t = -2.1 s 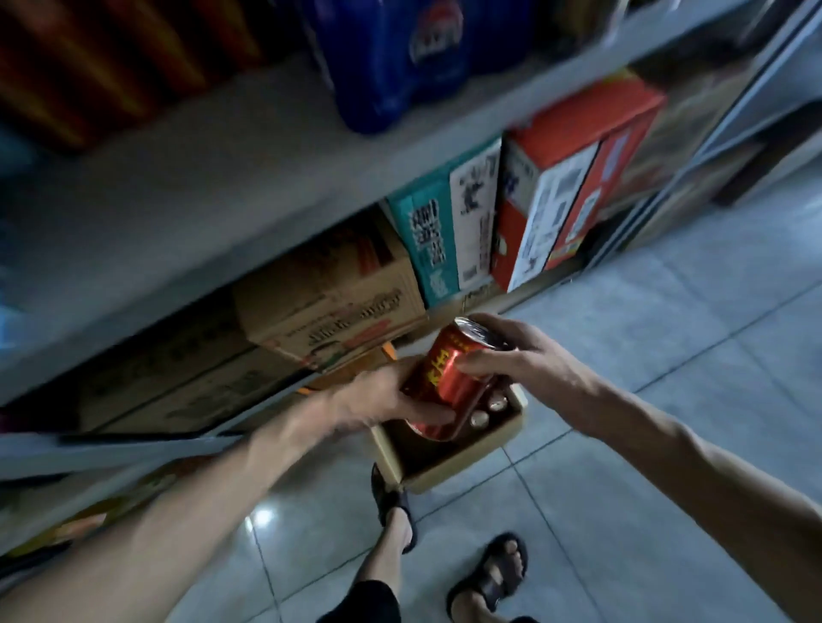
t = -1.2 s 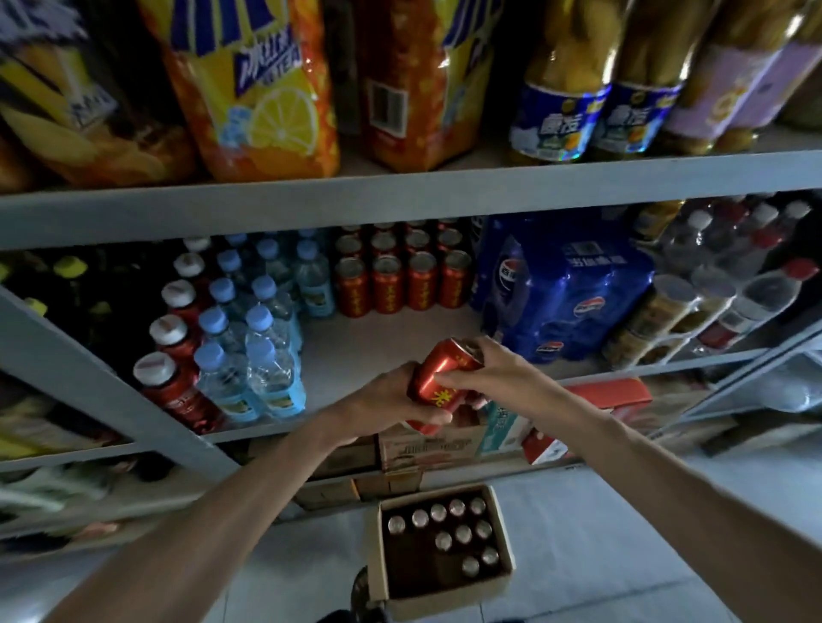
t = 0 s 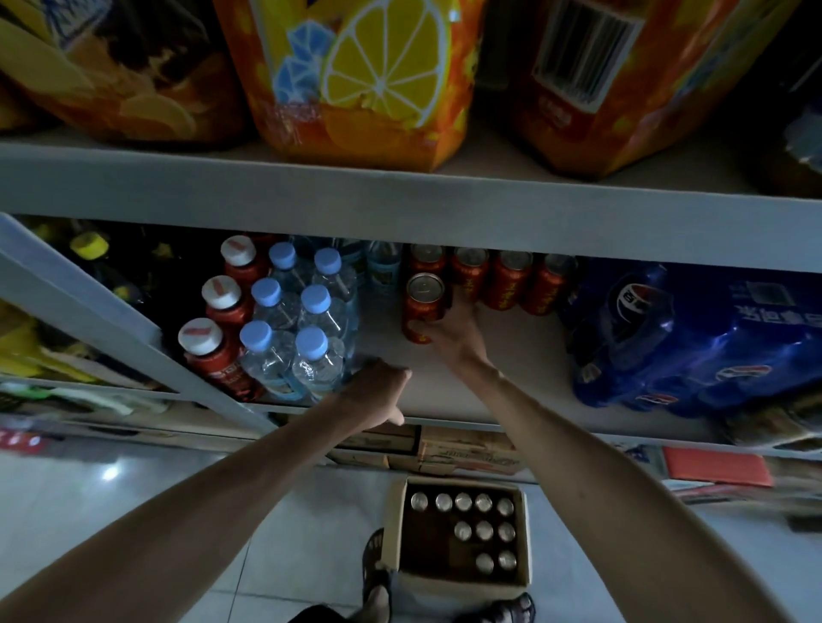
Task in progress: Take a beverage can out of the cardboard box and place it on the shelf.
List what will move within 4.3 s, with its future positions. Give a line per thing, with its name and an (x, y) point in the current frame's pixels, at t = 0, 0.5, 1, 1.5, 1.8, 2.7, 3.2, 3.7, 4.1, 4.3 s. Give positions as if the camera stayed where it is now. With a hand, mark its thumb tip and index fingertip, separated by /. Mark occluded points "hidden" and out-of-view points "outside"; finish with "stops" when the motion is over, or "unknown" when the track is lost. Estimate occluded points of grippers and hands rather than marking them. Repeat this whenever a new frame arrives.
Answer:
red drink can: (462, 530) (462, 530) (462, 530) (462, 530) (462, 530) (462, 530) (461, 531) (520, 565) (634, 619) outside
left hand: (401, 422)/(402, 377) (393, 408)/(402, 379) (397, 423)/(405, 371) (424, 423)/(442, 391) (490, 533)/(501, 531) (424, 530)/(404, 518) (413, 527)/(395, 504) (508, 590)/(512, 547) outside/(613, 604) outside

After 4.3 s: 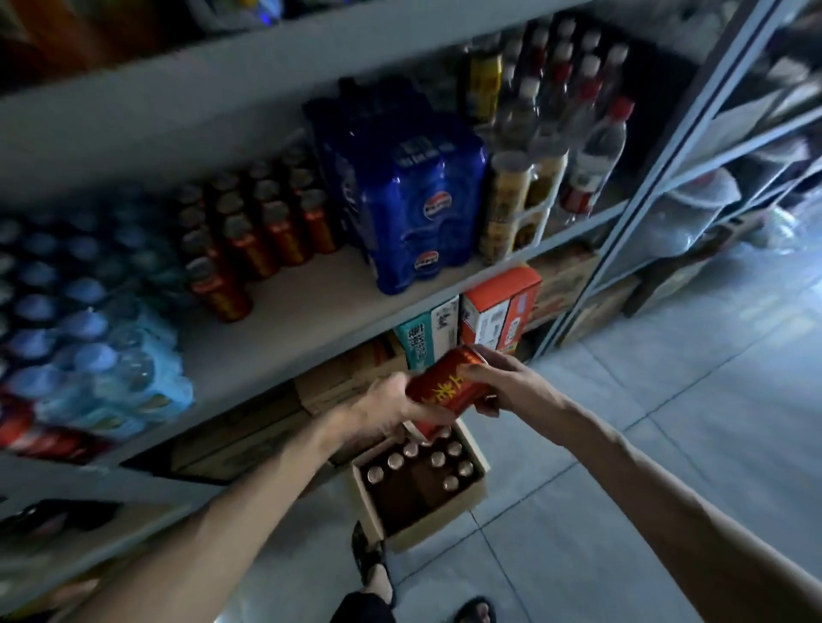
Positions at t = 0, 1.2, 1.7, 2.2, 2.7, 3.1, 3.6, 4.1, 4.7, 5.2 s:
red drink can: (446, 389) (269, 276) (254, 269) (260, 273) stops
red drink can: (396, 462) (396, 462) (396, 462) (396, 462) (396, 462) (396, 462) (396, 462) (393, 461) (410, 476) (440, 425)
left hand: (450, 419)/(444, 394) (279, 363)/(240, 336) (271, 372)/(236, 340) (272, 368)/(239, 340) (264, 368)/(252, 343) (356, 417)/(370, 388) unknown
right hand: (453, 371)/(446, 358) (258, 292)/(260, 251) (238, 297)/(245, 258) (246, 296)/(259, 257) (311, 331)/(318, 313) (420, 427)/(415, 419) (448, 495)/(444, 480) (395, 466)/(388, 455) (411, 481)/(407, 462) (441, 434)/(440, 405)

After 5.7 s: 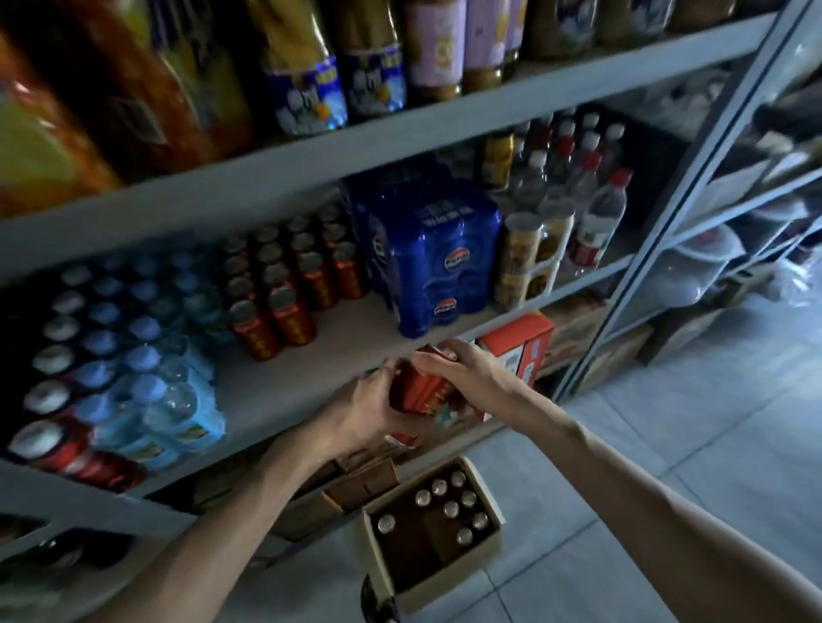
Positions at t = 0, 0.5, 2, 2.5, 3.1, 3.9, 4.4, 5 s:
red drink can: (423, 392) (347, 355) (320, 301) stops
red drink can: (451, 510) (451, 510) (451, 510) (451, 510) (451, 510) (451, 510) (451, 510) (437, 519)
left hand: (443, 434)/(416, 363) (362, 377)/(356, 336) (317, 399)/(287, 359) (316, 397)/(286, 356) (322, 404)/(293, 369) (416, 543)/(408, 531) unknown
right hand: (416, 349)/(422, 349) (340, 346)/(346, 324) (310, 322)/(320, 279) (321, 321)/(330, 280) (351, 360)/(348, 345) (478, 541)/(472, 542) unknown

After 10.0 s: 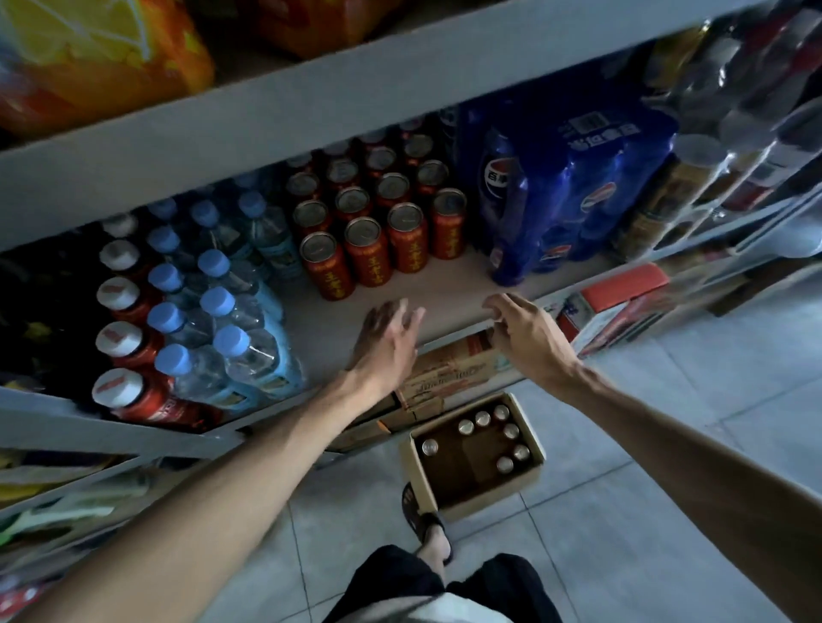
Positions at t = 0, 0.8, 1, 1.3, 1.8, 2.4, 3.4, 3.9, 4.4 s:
red drink can: (505, 465) (505, 465) (505, 465) (503, 465) (493, 453) (543, 424) (459, 333) (359, 308) (333, 298)
left hand: (417, 339)/(416, 306) (466, 470)/(447, 461) (446, 469)/(421, 465) (445, 461)/(419, 454) (458, 459)/(446, 432) (537, 452)/(529, 414) (481, 367)/(470, 316) (383, 331)/(361, 298) (357, 336)/(341, 310)
right hand: (499, 320)/(486, 303) (526, 469)/(534, 464) (501, 463)/(513, 449) (502, 465)/(503, 461) (492, 461)/(499, 446) (552, 422)/(544, 410) (453, 321)/(456, 308) (348, 317)/(351, 276) (330, 320)/(330, 278)

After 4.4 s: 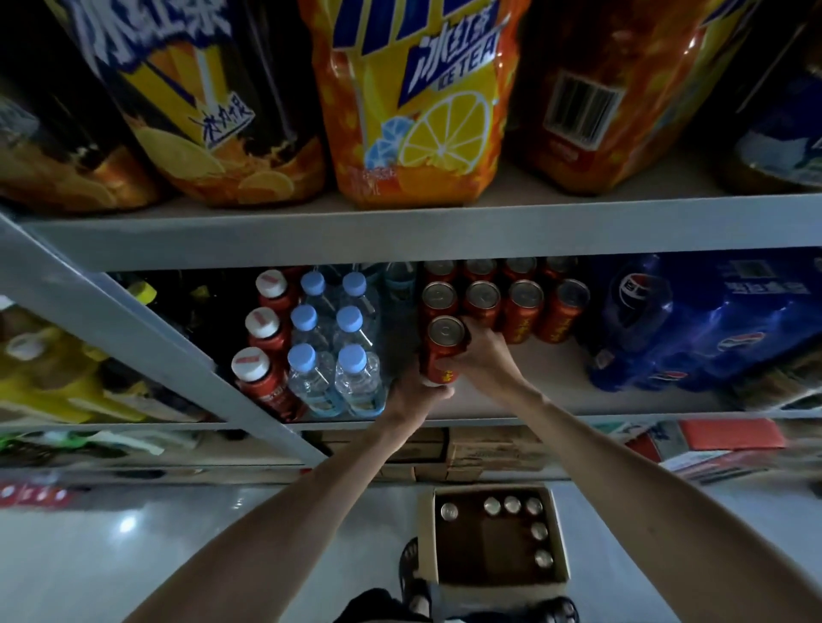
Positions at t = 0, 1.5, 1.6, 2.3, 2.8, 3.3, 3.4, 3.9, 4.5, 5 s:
red drink can: (512, 505) (512, 505) (512, 505) (512, 505) (507, 512) (502, 519) (504, 531) (527, 548) (596, 481) (536, 394)
left hand: (452, 392)/(444, 362) (458, 411)/(435, 381) (497, 432)/(483, 402) (492, 541)/(493, 536) (464, 518)/(451, 512) unknown
right hand: (434, 369)/(445, 330) (498, 415)/(505, 392) (525, 442)/(524, 425) (545, 582)/(543, 570) unknown

